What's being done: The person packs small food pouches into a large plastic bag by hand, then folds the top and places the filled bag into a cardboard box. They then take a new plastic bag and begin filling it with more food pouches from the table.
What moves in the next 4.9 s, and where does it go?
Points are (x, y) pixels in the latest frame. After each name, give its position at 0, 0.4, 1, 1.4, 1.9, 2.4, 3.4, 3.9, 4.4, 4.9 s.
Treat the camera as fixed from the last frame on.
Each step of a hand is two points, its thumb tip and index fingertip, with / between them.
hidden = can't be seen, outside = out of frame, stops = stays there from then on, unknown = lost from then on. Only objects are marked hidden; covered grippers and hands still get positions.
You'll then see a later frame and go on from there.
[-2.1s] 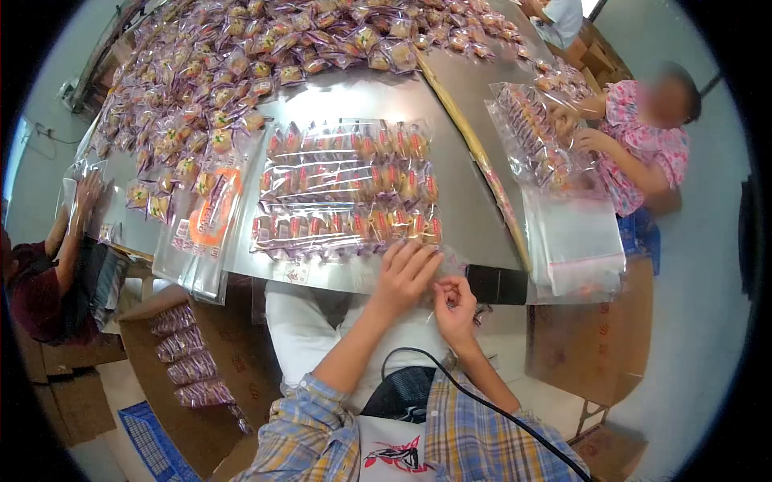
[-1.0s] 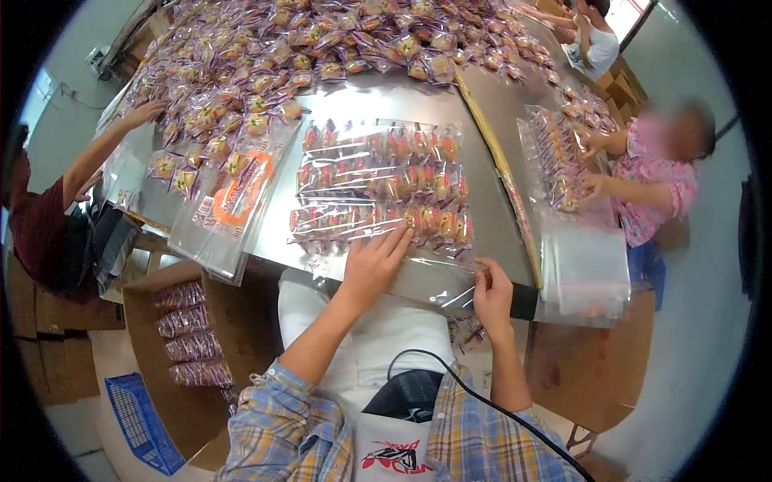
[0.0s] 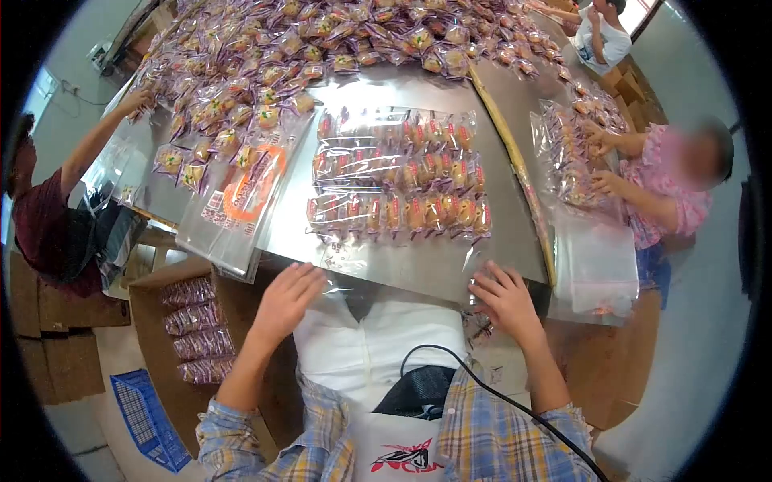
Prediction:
clear printed bag filled with snack pouches: (398, 178) (401, 190) (398, 198) (393, 202) (396, 201) (397, 186) (379, 169) (374, 182) (381, 185) (381, 182)
left hand: (307, 294)/(324, 278) (300, 293)/(301, 286) (326, 315)/(333, 311) (321, 321)/(327, 317) (320, 282)/(315, 276) (299, 209)/(300, 223) (297, 174)/(299, 193) (292, 193)/(292, 209) (293, 211)/(290, 228) (294, 211)/(296, 228)
right hand: (485, 305)/(474, 285) (509, 287)/(504, 280) (350, 292)/(331, 276) (378, 312)/(362, 291) (497, 290)/(496, 282) (490, 211)/(485, 217) (473, 159)/(477, 179) (470, 179)/(476, 199) (473, 186)/(477, 197) (465, 190)/(469, 201)

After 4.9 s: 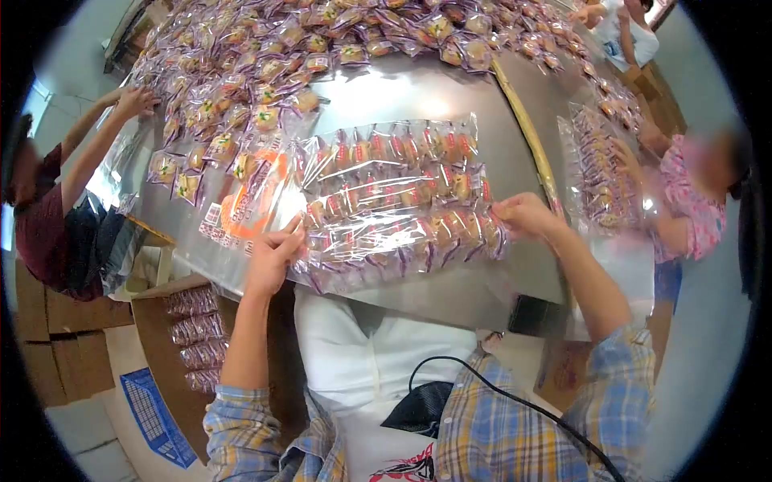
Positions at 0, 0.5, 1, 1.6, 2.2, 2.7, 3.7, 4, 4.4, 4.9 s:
clear printed bag filled with snack pouches: (396, 199) (392, 200) (392, 201) (391, 204) (396, 198) (396, 189) (396, 191) (396, 211) (397, 223) (394, 220)
left hand: (298, 231)/(301, 251) (304, 236)/(306, 246) (302, 242)/(286, 246) (304, 241)/(304, 235) (376, 227)/(307, 234) (352, 214)/(311, 229) (333, 273)/(341, 223) (332, 294)/(330, 245) (333, 286)/(328, 251) (336, 255)/(332, 244)
right hand: (489, 207)/(493, 219) (490, 213)/(492, 210) (490, 213)/(493, 203) (491, 213)/(493, 209) (425, 219)/(496, 195) (447, 205)/(486, 187) (470, 263)/(486, 209) (481, 286)/(493, 232) (478, 277)/(486, 244) (456, 261)/(462, 254)

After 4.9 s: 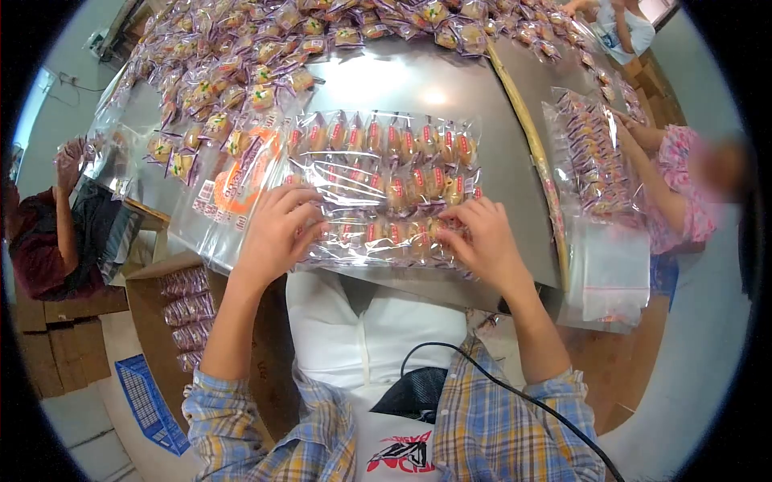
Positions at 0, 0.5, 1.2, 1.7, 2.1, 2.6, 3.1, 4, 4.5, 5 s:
clear printed bag filled with snack pouches: (381, 190) (378, 191) (376, 193) (377, 191) (376, 188) (386, 183) (389, 172) (390, 206) (388, 198) (384, 187)
left hand: (323, 225)/(320, 213) (354, 248)/(346, 214) (354, 234)/(350, 222) (363, 216)/(346, 211) (367, 206)/(348, 205) (368, 187)/(350, 176) (369, 199)/(344, 145) (329, 285)/(302, 248) (276, 206)/(232, 152) (274, 136)/(276, 133)
right hand: (444, 233)/(451, 226) (436, 237)/(446, 231) (408, 229)/(415, 222) (409, 208)/(414, 207) (407, 207)/(414, 202) (419, 184)/(424, 176) (411, 196)/(423, 169) (497, 226)/(500, 217) (539, 164)/(555, 132) (500, 115)/(501, 120)

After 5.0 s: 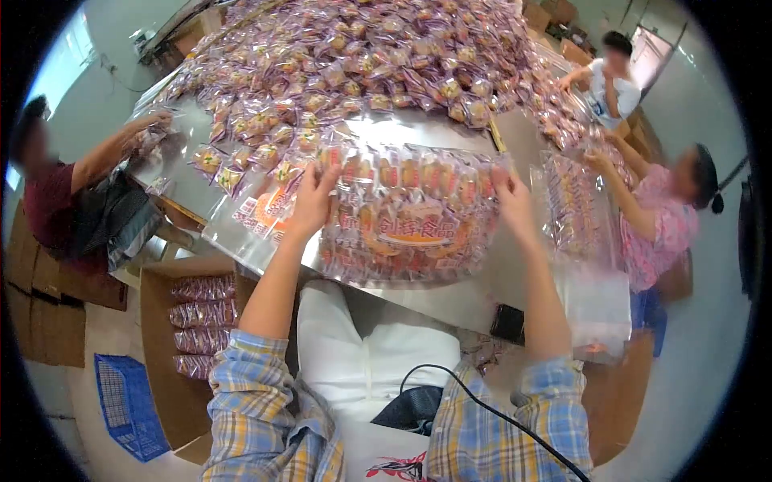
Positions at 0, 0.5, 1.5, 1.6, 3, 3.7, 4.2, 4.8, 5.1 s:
clear printed bag filled with snack pouches: (408, 217) (401, 226) (400, 261) (406, 285) (206, 378) (218, 338) (274, 287) (313, 299) (287, 311)
left hand: (335, 166)/(331, 166) (339, 189)/(315, 140) (383, 296)/(359, 241) (370, 316)/(353, 274) (178, 422)/(182, 407) (175, 404)/(183, 375) (228, 356)/(229, 345) (263, 374)/(261, 364) (262, 392)/(265, 358)
right hand: (493, 170)/(494, 176) (489, 188)/(510, 161) (453, 298)/(459, 230) (455, 319)/(454, 253) (185, 355)/(190, 342) (215, 316)/(231, 287) (306, 273)/(305, 234) (329, 249)/(327, 237) (286, 250)/(293, 244)

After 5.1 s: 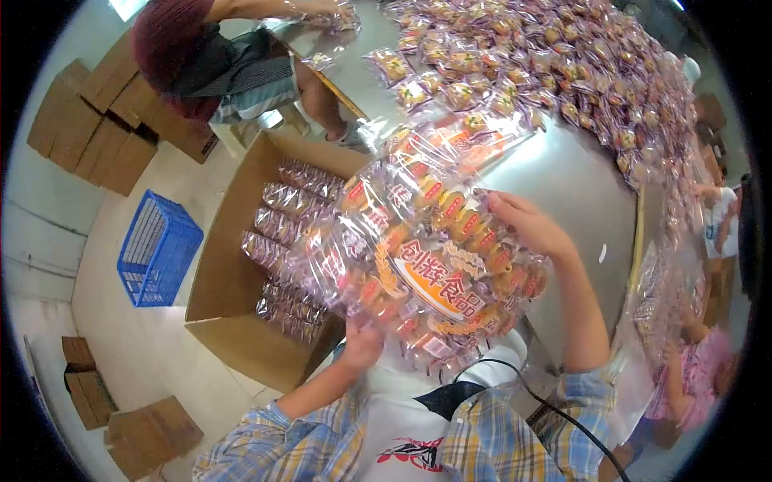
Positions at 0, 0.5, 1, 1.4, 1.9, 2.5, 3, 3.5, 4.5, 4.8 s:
clear printed bag filled with snack pouches: (417, 251) (264, 230) (295, 217) (303, 217) (304, 218) (310, 215) (306, 220) (302, 218) (301, 210) (301, 210)
empty clear plastic bag with orange logo: (464, 135) (464, 135) (464, 135) (464, 135) (464, 135) (464, 135) (464, 135) (464, 135) (485, 128) (487, 125)
left hand: (364, 323)/(375, 286) (219, 275)/(229, 257) (264, 247)/(275, 233) (275, 234)/(277, 235) (245, 296)/(236, 316) (303, 271)/(282, 268) (299, 272)/(281, 267) (288, 269)/(291, 267) (331, 221)/(316, 200) (349, 196)/(354, 183)
right hand: (488, 200)/(479, 196) (517, 211)/(517, 199) (520, 223)/(520, 205) (519, 224)/(519, 206) (519, 222)/(518, 206) (521, 222)/(519, 206) (520, 222)/(518, 207) (522, 222)/(521, 207) (441, 167)/(440, 148) (478, 132)/(476, 128)

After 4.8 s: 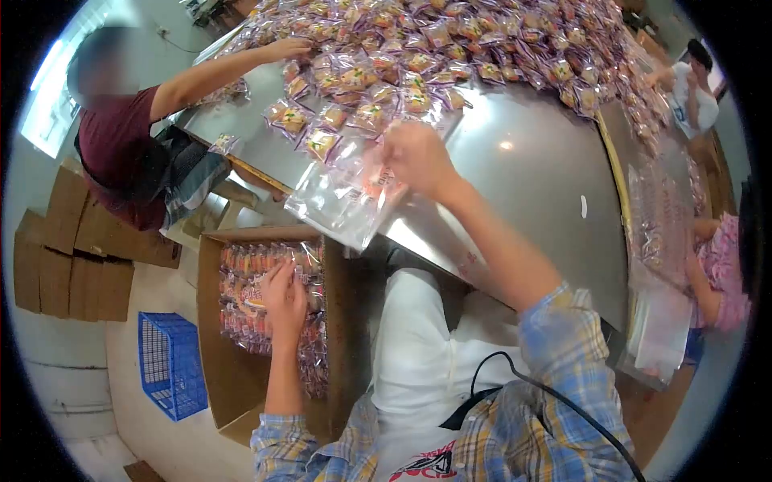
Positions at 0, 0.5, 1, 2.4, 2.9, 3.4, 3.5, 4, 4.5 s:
empty clear plastic bag with orange logo: (364, 181) (370, 22) (543, 227) (583, 252) (574, 283) (484, 293) (484, 299) (479, 292) (508, 236)
left hand: (296, 277)/(294, 263) (384, 240)/(372, 210) (488, 267)/(490, 219) (552, 396)/(574, 386) (543, 362)/(538, 307) (404, 333)/(400, 317) (409, 340)/(408, 327) (390, 329)/(415, 329) (472, 343)/(461, 302)
right hand: (389, 157)/(385, 155) outside (530, 300)/(532, 291) (610, 328)/(630, 295) (539, 352)/(539, 353) (586, 250)/(591, 240) (567, 228)/(571, 211) (588, 168)/(589, 154) (550, 248)/(542, 220)

